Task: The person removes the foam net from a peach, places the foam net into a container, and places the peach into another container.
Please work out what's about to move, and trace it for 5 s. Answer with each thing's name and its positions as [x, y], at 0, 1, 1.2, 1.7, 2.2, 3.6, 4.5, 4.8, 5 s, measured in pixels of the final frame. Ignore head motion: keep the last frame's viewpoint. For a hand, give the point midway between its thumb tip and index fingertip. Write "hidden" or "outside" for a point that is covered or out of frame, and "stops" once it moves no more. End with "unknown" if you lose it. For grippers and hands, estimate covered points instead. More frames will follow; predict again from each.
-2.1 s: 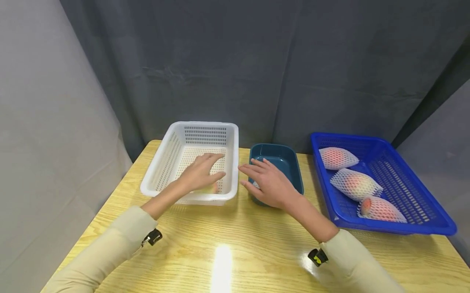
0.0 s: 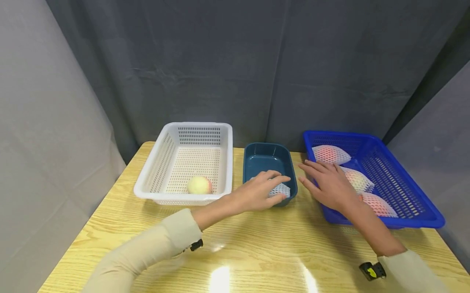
red peach: [372, 205] hidden hidden hidden [367, 202] [368, 199] [363, 187] [361, 186] [360, 184]
white foam net: [377, 206] [377, 206] [377, 206] [377, 206] [368, 203] [370, 199] [372, 188] [370, 186] [369, 185]
left hand: [293, 186] [329, 201] [334, 203] [343, 209] [347, 212] unknown
right hand: [305, 172] [335, 179] [340, 180] [353, 188] [363, 198] [362, 197] [357, 187] [354, 185] [353, 184]

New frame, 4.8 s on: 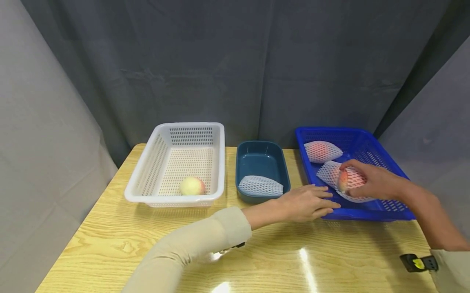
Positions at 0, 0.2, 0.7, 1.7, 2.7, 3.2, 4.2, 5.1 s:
red peach: [351, 181] [350, 179] [339, 176] [313, 178] [291, 198] [284, 207] [274, 218] [272, 219]
white foam net: [355, 182] [353, 181] [343, 178] [316, 179] [293, 200] [286, 209] [275, 220] [273, 221]
left hand: [339, 207] [336, 205] [326, 198] [296, 195] [276, 199] [273, 203] [266, 211] [265, 212]
right hand: [345, 181] [344, 179] [335, 176] [310, 179] [289, 199] [282, 207] [272, 217] [268, 217]

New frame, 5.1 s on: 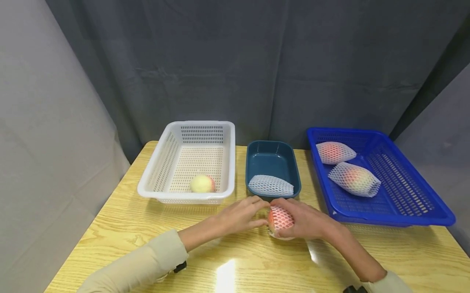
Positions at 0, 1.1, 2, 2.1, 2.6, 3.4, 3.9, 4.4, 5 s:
left hand: [274, 212] [275, 211] [265, 211] [263, 211] [257, 212] [251, 212] [248, 212] [253, 212] [266, 212]
right hand: [278, 218] [281, 215] [296, 218] [298, 218] [304, 220] [310, 222] [311, 225] [304, 220] [287, 220]

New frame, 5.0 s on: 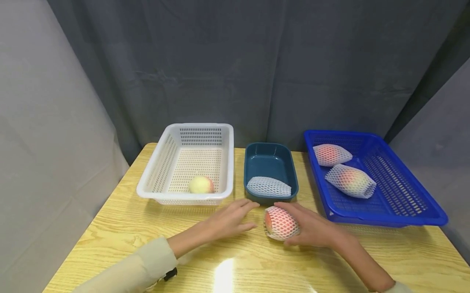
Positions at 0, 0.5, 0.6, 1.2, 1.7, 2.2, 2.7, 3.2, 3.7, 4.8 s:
red peach: [281, 222] [279, 222] [280, 221] [280, 205] [280, 197] [277, 195] [270, 194] [260, 190] [251, 182] [231, 176]
white foam net: [283, 223] [280, 223] [281, 221] [282, 206] [282, 198] [279, 195] [276, 195] [277, 186] [275, 175] [268, 166]
left hand: [264, 212] [267, 207] [268, 206] [267, 197] [273, 193] [276, 192] [276, 195] [270, 189] [259, 183] [239, 177]
right hand: [285, 220] [284, 220] [285, 218] [287, 203] [286, 195] [282, 193] [278, 191] [281, 185] [281, 173] [279, 164]

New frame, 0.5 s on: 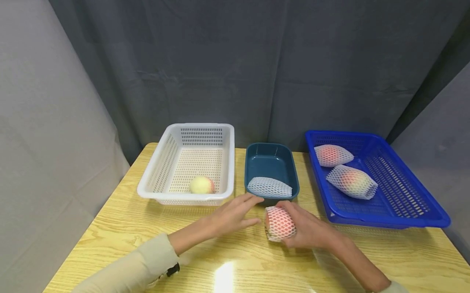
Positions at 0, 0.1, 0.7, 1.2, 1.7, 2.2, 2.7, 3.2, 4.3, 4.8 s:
red peach: [280, 223] [281, 221] [281, 205] [282, 198] [278, 196] [271, 195] [261, 190] [252, 183] [232, 177] [227, 176]
white foam net: [281, 224] [282, 222] [283, 206] [283, 199] [281, 196] [277, 195] [278, 187] [276, 176] [269, 167] [264, 172]
left hand: [268, 208] [269, 206] [268, 198] [274, 193] [277, 193] [277, 196] [271, 189] [260, 183] [240, 178] [236, 176]
right hand: [285, 221] [286, 219] [288, 203] [287, 196] [284, 193] [279, 192] [282, 186] [282, 174] [280, 165] [275, 172]

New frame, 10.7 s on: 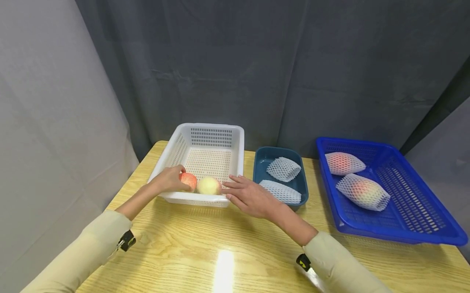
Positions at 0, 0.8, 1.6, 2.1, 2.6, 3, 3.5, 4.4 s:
left hand: [196, 180] [195, 180] [194, 182] [195, 182] [198, 180] [207, 169] [229, 159] [265, 166]
right hand: [231, 192] [231, 192] [231, 192] [231, 192] [231, 192] [233, 189] [249, 175] [283, 168]

